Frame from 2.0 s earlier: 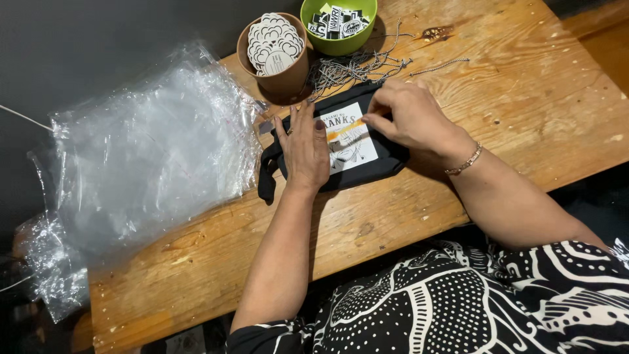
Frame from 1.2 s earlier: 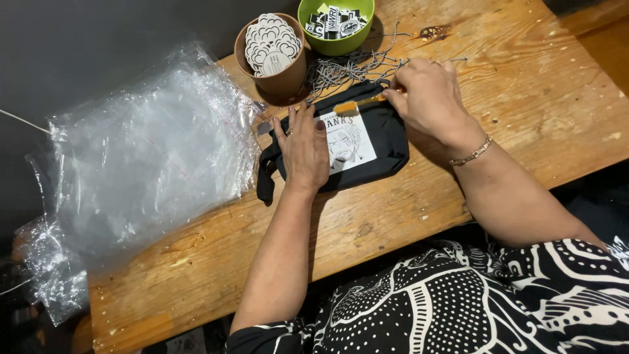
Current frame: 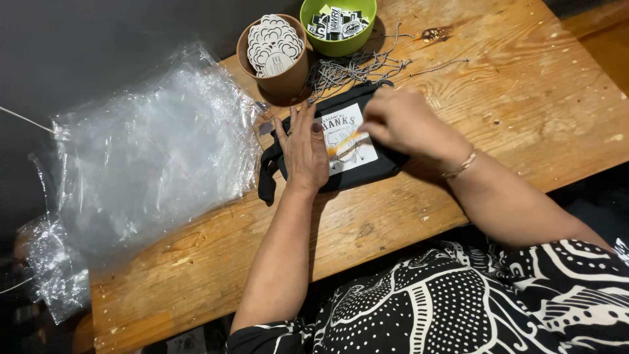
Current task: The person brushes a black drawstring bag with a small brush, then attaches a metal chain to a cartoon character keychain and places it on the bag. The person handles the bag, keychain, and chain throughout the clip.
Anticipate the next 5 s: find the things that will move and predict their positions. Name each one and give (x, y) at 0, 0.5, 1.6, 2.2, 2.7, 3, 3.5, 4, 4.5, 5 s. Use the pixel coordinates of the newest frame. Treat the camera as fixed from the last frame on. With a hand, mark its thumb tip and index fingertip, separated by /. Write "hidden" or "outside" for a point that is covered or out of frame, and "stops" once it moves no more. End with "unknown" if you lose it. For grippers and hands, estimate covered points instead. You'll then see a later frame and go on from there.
orange toothbrush: (352, 142) (351, 146) (354, 141) (382, 119) (397, 110) (385, 142) (374, 144) (345, 133) (375, 121) (392, 146)
left hand: (316, 123)/(315, 104) (318, 122)/(317, 105) (328, 128)/(320, 104) (336, 126)/(325, 111) (339, 127)/(324, 112) (339, 127)/(324, 112) (341, 127)/(325, 112) (323, 131)/(304, 96) (331, 127)/(312, 102) (340, 129)/(321, 109)
right hand: (362, 128)/(368, 121) (361, 137)/(366, 128) (363, 130)/(373, 121) (397, 105)/(405, 104) (413, 102)/(425, 97) (401, 132)/(405, 122) (386, 132)/(393, 125) (345, 131)/(359, 126) (389, 116)/(401, 116) (409, 134)/(419, 130)

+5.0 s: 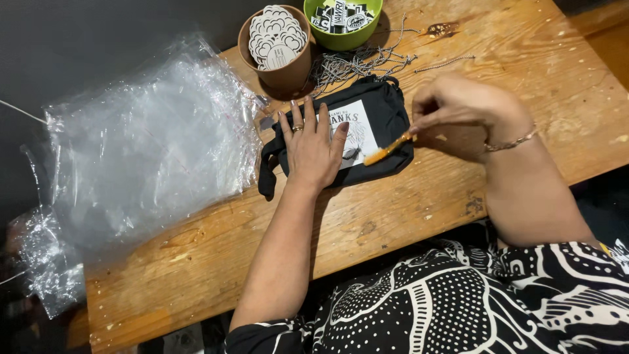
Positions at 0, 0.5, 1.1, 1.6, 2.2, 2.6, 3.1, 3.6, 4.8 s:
orange toothbrush: (396, 144) (412, 124) (409, 122) (359, 143) (356, 135) (362, 147) (391, 138) (402, 113) (393, 74)
left hand: (344, 125)/(324, 104) (343, 126)/(325, 105) (339, 122)/(322, 105) (331, 117)/(315, 100) (325, 118)/(313, 97) (324, 121)/(312, 97) (326, 119)/(315, 99) (329, 119)/(319, 103) (336, 129)/(301, 108)
right hand: (414, 131)/(423, 128) (433, 111)/(439, 112) (430, 111)/(435, 113) (370, 134)/(379, 128) (368, 125)/(372, 119) (372, 138)/(387, 130) (407, 125)/(419, 129) (419, 102)/(427, 102) (388, 101)/(405, 77)

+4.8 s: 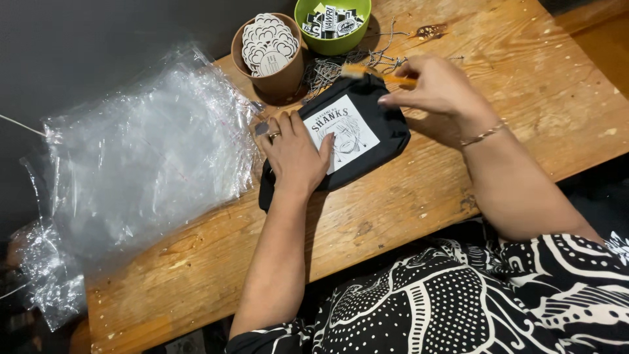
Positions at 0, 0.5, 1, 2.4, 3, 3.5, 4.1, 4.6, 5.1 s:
black pouch with white printed patch: (339, 134) (345, 143) (361, 122) (343, 119) (348, 118) stops
orange toothbrush: (383, 78) (370, 75) (426, 36) (365, 110) (390, 60) (383, 59) (345, 101) (342, 133) (344, 139)
left hand: (330, 133)/(295, 114) (329, 132)/(288, 119) (328, 134)/(315, 135) (368, 156)/(294, 118) (371, 158)/(292, 116) (371, 159)/(291, 115) (370, 159)/(293, 115) (370, 160)/(292, 115) (367, 165)/(289, 107)
right hand: (379, 103)/(396, 80) (376, 107)/(378, 95) (408, 79)/(412, 46) (383, 109)/(386, 105) (416, 59)/(412, 60) (410, 63)/(406, 65) (365, 101)/(364, 98) (358, 130)/(361, 127) (358, 138)/(360, 132)

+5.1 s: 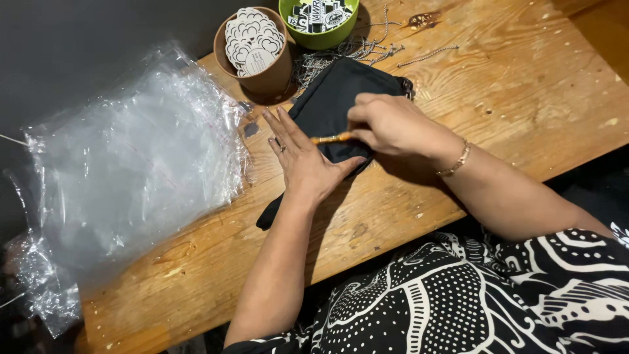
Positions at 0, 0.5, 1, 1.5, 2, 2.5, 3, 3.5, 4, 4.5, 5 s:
black pouch with white printed patch: (340, 116) (346, 119) (332, 102) stops
orange toothbrush: (336, 139) (380, 143) (374, 121) (358, 137) (390, 116) (404, 71) (394, 63) (381, 71) (388, 50) (385, 45) (381, 43)
left hand: (361, 164)/(277, 108) (369, 167)/(297, 110) (334, 143)/(320, 124) (329, 137)/(310, 115) (329, 139)/(312, 113) (329, 141)/(311, 114) (329, 141)/(311, 115) (330, 141)/(305, 114) stops
right hand: (350, 138)/(352, 131) (398, 135)/(400, 130) (398, 114)/(398, 109) (375, 136)/(374, 128) (417, 106)/(414, 104) (431, 71)/(432, 67) (418, 65)/(423, 58) (406, 68)/(407, 68) (408, 52)/(416, 49) (411, 45)/(410, 44) (407, 43)/(405, 47)

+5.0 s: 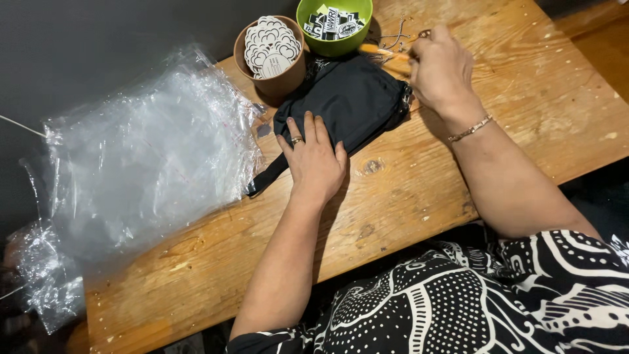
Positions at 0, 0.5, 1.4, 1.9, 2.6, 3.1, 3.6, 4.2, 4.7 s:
orange toothbrush: (390, 54) (384, 56) (334, 109) (336, 119) (364, 85) (349, 97) (336, 106) (352, 92) (359, 88)
left hand: (340, 144)/(316, 118) (341, 143)/(317, 117) (341, 145)/(311, 112) (341, 145)/(307, 108) (341, 145)/(311, 111) (342, 146)/(312, 110) (342, 145)/(311, 110) (342, 145)/(311, 110) (342, 143)/(306, 107)
right hand: (415, 54)/(414, 58) (404, 59)/(409, 58) (363, 116)/(358, 114) (362, 125)/(352, 122) (390, 97)/(384, 87) (381, 107)/(371, 102) (369, 117)/(360, 113) (380, 102)/(374, 98) (388, 101)/(385, 96)

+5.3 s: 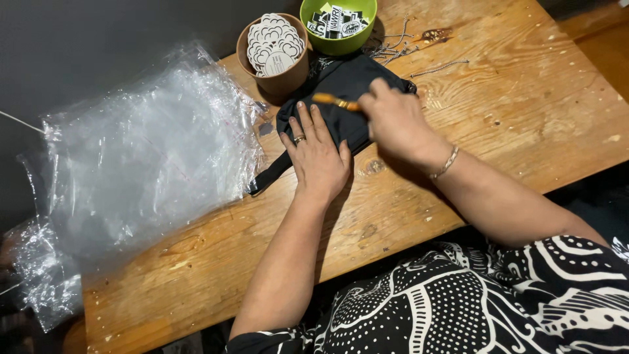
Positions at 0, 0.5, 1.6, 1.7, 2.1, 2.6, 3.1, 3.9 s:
black pouch with white printed patch: (343, 105) (343, 105) (343, 105) (344, 105) (342, 106) (344, 121) (343, 133) (345, 133)
orange toothbrush: (343, 103) (340, 101) (338, 98) (328, 113) (359, 80) (375, 69) (345, 89) (332, 103)
left hand: (344, 144)/(313, 107) (344, 144)/(314, 108) (345, 145)/(314, 110) (344, 146)/(315, 113) (343, 143)/(318, 121) (345, 156)/(321, 137) (347, 146)/(313, 123) (350, 146)/(317, 123)
right hand: (373, 114)/(366, 111) (370, 112)/(363, 108) (367, 109)/(360, 105) (358, 122)/(350, 120) (385, 95)/(381, 87) (401, 79)/(395, 73) (374, 95)/(367, 92) (362, 109)/(358, 108)

